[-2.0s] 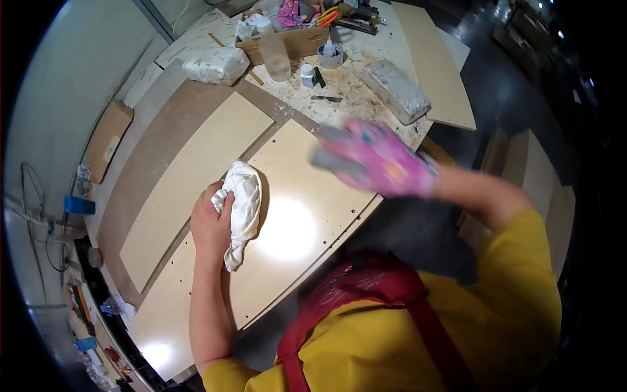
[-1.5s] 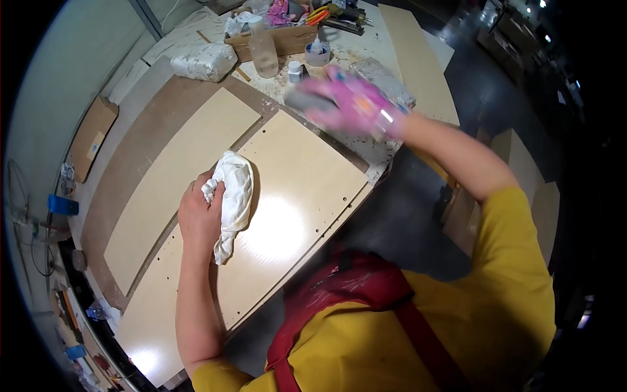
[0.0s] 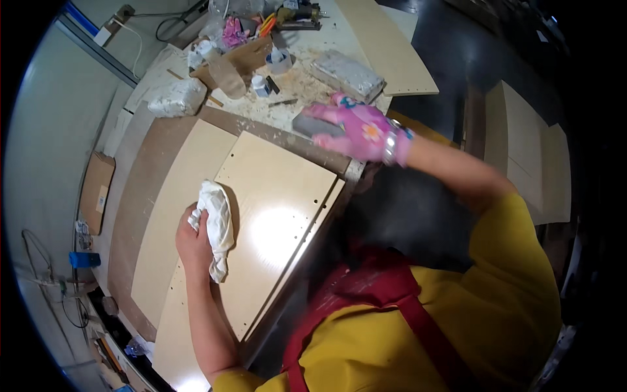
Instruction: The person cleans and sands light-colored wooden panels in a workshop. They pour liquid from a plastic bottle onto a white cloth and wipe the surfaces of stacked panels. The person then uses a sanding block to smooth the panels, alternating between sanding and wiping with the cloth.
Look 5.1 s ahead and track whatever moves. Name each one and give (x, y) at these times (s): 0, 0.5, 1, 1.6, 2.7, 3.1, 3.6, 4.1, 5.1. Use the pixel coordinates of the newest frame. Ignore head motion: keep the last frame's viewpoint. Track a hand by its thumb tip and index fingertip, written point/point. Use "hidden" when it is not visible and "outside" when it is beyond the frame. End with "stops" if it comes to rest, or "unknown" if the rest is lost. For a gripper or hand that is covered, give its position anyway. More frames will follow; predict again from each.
white cloth: (217, 225) (214, 221) (216, 219) (221, 203) (171, 371) (170, 369) (174, 366) (227, 378) (212, 378)
gray sanding block: (313, 125) (293, 148) (371, 115) (308, 220) (213, 376) outside outside outside (168, 379)
light wooden panel with drilled holes: (227, 270) (225, 267) (218, 276) (216, 265) (211, 303) (201, 333) (193, 345) (176, 349) (190, 363)
left hand: (203, 211)/(200, 204) (201, 209)/(199, 202) (201, 204)/(197, 198) (202, 196)/(198, 183) (174, 371)/(161, 357) (174, 367)/(160, 352) (174, 365)/(160, 351) (215, 372)/(198, 359) (210, 375)/(191, 365)
right hand: (320, 142)/(310, 114) (304, 173)/(282, 146) (374, 126)/(372, 102) (303, 252)/(291, 232) (230, 386)/(208, 372) outside outside outside (164, 379)/(153, 370)

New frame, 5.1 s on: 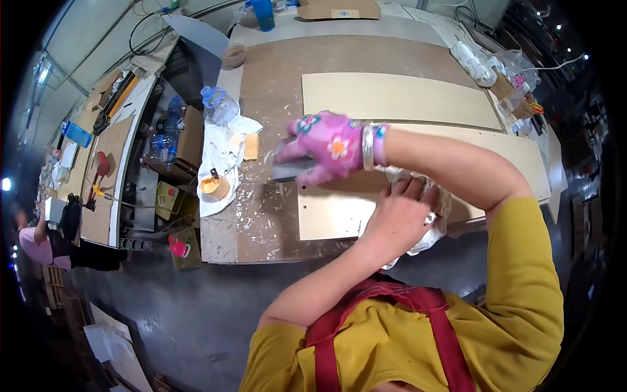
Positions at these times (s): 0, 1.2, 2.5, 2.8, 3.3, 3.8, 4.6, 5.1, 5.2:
white cloth: (423, 223) (254, 221) (269, 145) (286, 121) hidden hidden (514, 192) stops
gray sanding block: (290, 165) (442, 163) (546, 161) (537, 138) (573, 186) (563, 188) (541, 166) (546, 179) (543, 174)
light wooden panel with drilled holes: (446, 186) (431, 181) (488, 166) (483, 158) (522, 183) (445, 185) (518, 181) stops
left hand: (434, 218)/(432, 188) (236, 215)/(225, 197) (281, 145)/(266, 144) (295, 146)/(279, 146) (276, 182)/(261, 185) (337, 121)/(274, 116) (514, 191)/(518, 176) stops
right hand: (294, 157)/(281, 132) (446, 175)/(442, 143) (552, 155)/(544, 150) (546, 129)/(538, 125) (578, 192)/(572, 177) (566, 188)/(565, 182) (540, 172)/(542, 160) (546, 184)/(547, 173) (543, 177)/(539, 171)

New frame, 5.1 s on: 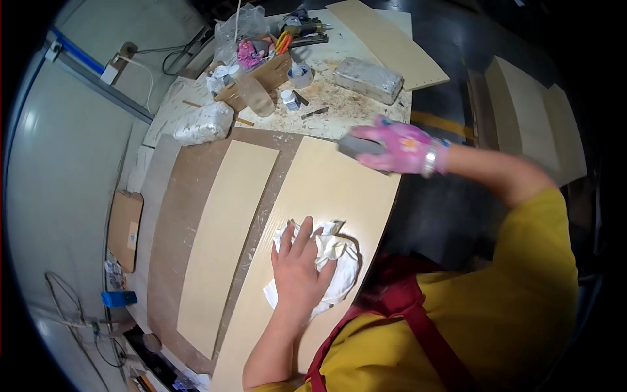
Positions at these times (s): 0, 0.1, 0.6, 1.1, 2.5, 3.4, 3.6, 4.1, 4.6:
white cloth: (328, 265) (331, 264) (331, 263) (332, 259) (328, 263) (328, 263) (331, 261) (340, 264) (297, 353)
gray sanding block: (359, 147) (349, 142) (320, 130) (296, 120) (379, 136) (361, 146) (350, 109) (292, 141) (301, 134)
light wooden panel with drilled holes: (309, 269) (311, 269) (312, 267) (315, 262) (317, 264) (311, 265) (310, 268) (301, 287) (272, 320)
left hand: (329, 261)/(319, 235) (332, 264)/(323, 237) (324, 259)/(319, 235) (325, 254)/(324, 230) (323, 258)/(318, 236) (324, 260)/(315, 243) (331, 258)/(319, 244) (340, 262)/(334, 241) (293, 349)/(280, 330)
right hand: (364, 160)/(352, 132) (350, 157)/(343, 139) (323, 147)/(319, 125) (297, 126)/(296, 114) (382, 151)/(375, 122) (368, 165)/(355, 133) (354, 122)/(344, 99) (299, 167)/(290, 150) (314, 145)/(293, 122)

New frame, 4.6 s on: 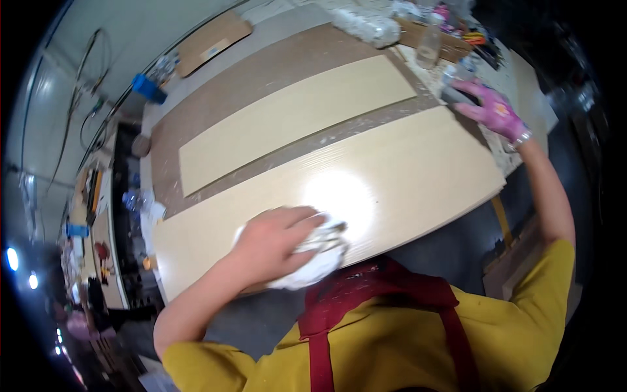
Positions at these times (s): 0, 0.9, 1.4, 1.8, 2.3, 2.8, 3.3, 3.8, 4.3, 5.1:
white cloth: (315, 255) (236, 291) (235, 290) (233, 290) (238, 289) (231, 309) (213, 292) (185, 237) (177, 244) (175, 243)
gray sanding block: (458, 96) (144, 245) (152, 210) (167, 203) (154, 236) (176, 329) (115, 299) (205, 308) (203, 311) (377, 261)
light wooden panel with drilled holes: (338, 201) (209, 254) (203, 256) (203, 261) (204, 263) (183, 263) (218, 263) (249, 240) (247, 240) (286, 211)
left hand: (313, 249)/(322, 220) (242, 296)/(232, 275) (242, 292)/(230, 269) (238, 291)/(226, 269) (242, 292)/(231, 271) (227, 311)/(230, 287) (204, 284)/(197, 262) (178, 229)/(176, 220) (171, 237)/(169, 223) (169, 231)/(169, 222)
right hand: (463, 111)/(457, 84) (150, 253)/(144, 237) (153, 220)/(155, 202) (165, 213)/(177, 198) (159, 243)/(153, 228) (181, 328)/(169, 326) (124, 313)/(108, 283) (224, 321)/(201, 306) (216, 330)/(200, 306) (363, 270)/(369, 252)

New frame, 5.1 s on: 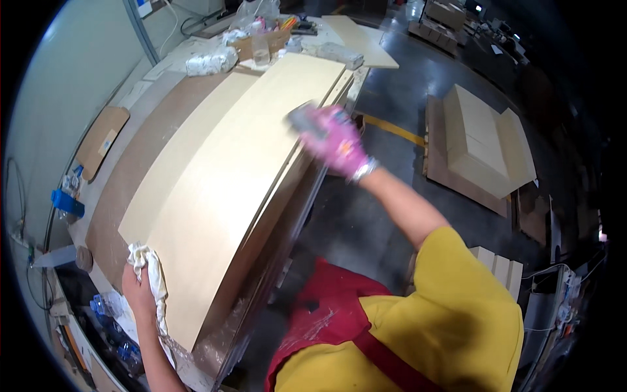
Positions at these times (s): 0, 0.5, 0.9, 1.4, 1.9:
white cloth: (154, 279) (150, 262) (225, 145) (220, 147) (199, 126)
gray sanding block: (306, 122) (291, 119) (314, 91) (354, 58) (325, 61)
light wooden panel with drilled holes: (230, 176) (231, 166) (249, 145) (261, 132) (254, 141)
left hand: (142, 266)/(139, 258) (138, 258)/(137, 245) (222, 129)/(213, 124) (214, 132)/(210, 125) (194, 113)/(191, 113)
right hand: (305, 141)/(295, 116) (293, 144)/(285, 113) (313, 112)/(303, 91) (352, 62)/(355, 53) (331, 56)/(326, 55)

